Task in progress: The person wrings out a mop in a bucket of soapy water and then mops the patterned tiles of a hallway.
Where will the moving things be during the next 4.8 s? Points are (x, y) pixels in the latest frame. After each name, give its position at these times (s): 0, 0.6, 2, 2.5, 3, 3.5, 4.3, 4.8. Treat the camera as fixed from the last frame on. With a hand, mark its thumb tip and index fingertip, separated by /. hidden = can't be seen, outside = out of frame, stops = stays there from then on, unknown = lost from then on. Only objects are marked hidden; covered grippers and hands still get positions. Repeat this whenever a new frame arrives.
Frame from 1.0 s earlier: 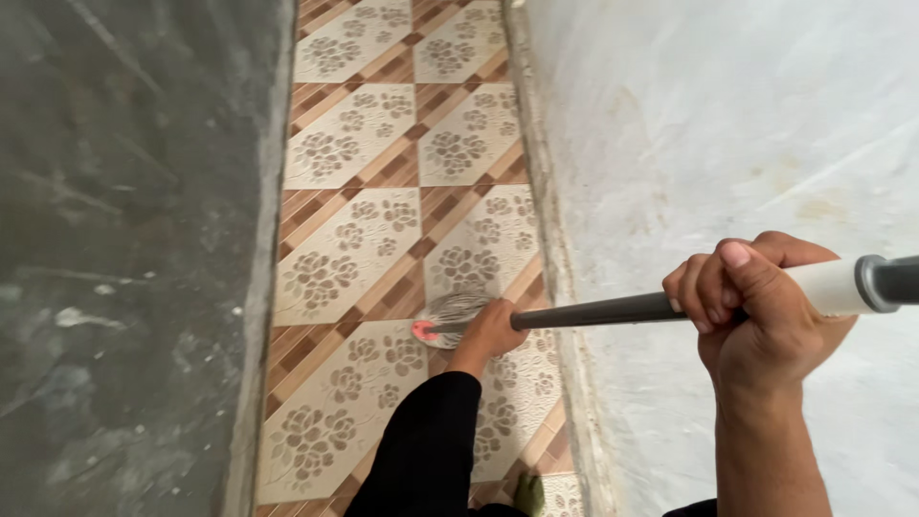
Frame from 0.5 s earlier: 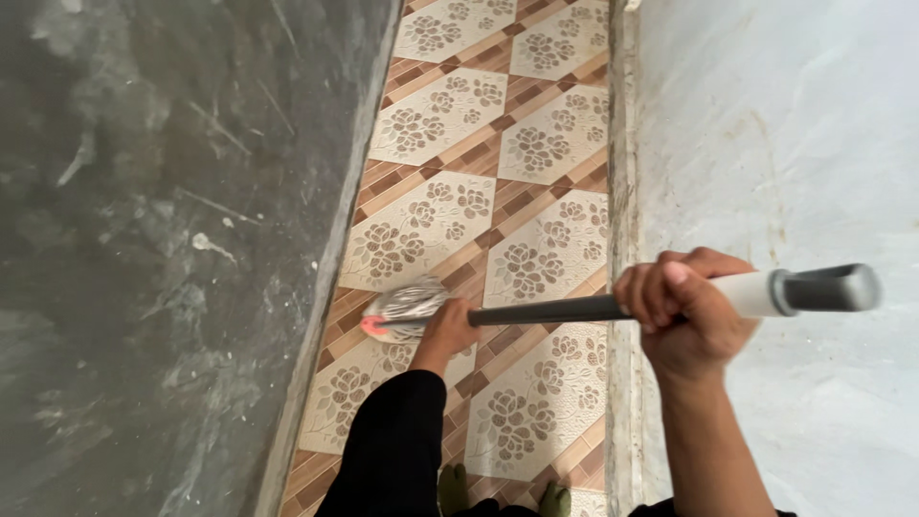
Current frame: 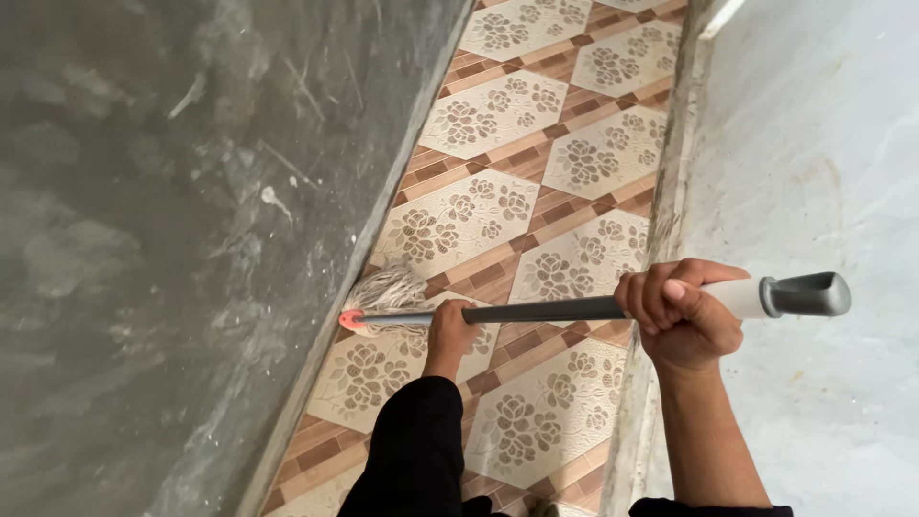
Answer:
string mop with grey handle: (520, 312) (518, 320) (782, 445) (747, 443) (736, 456) (800, 504) (826, 495) (784, 470)
left hand: (475, 312)/(473, 317) (473, 314)/(468, 325) (715, 427)/(703, 425) (699, 429)/(684, 412) (684, 428)/(673, 413) (709, 458)/(696, 459) (724, 445)/(712, 443) (681, 425)/(676, 421)
right hand: (678, 289)/(679, 318) (663, 308)/(685, 317) outside outside outside outside outside outside

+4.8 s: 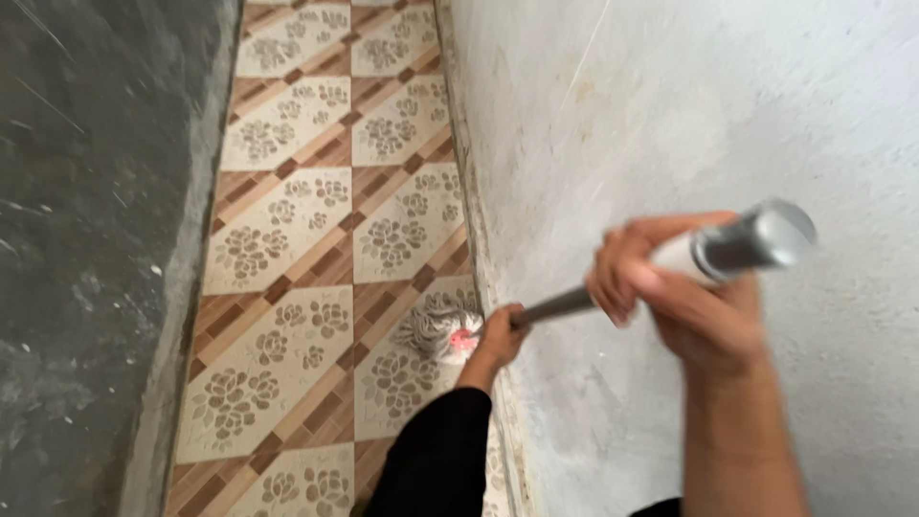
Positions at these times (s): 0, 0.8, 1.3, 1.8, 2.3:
string mop with grey handle: (549, 309) (586, 326) (434, 323) (282, 330) (252, 331)
left hand: (532, 323)/(526, 321) (559, 344)/(550, 353) (446, 339)/(436, 348) (313, 344)/(306, 352) (277, 345)/(279, 348)
right hand: (630, 258)/(638, 294) (819, 226)/(764, 292) (465, 212)/(473, 270) (236, 263)/(254, 291) (209, 274)/(239, 296)

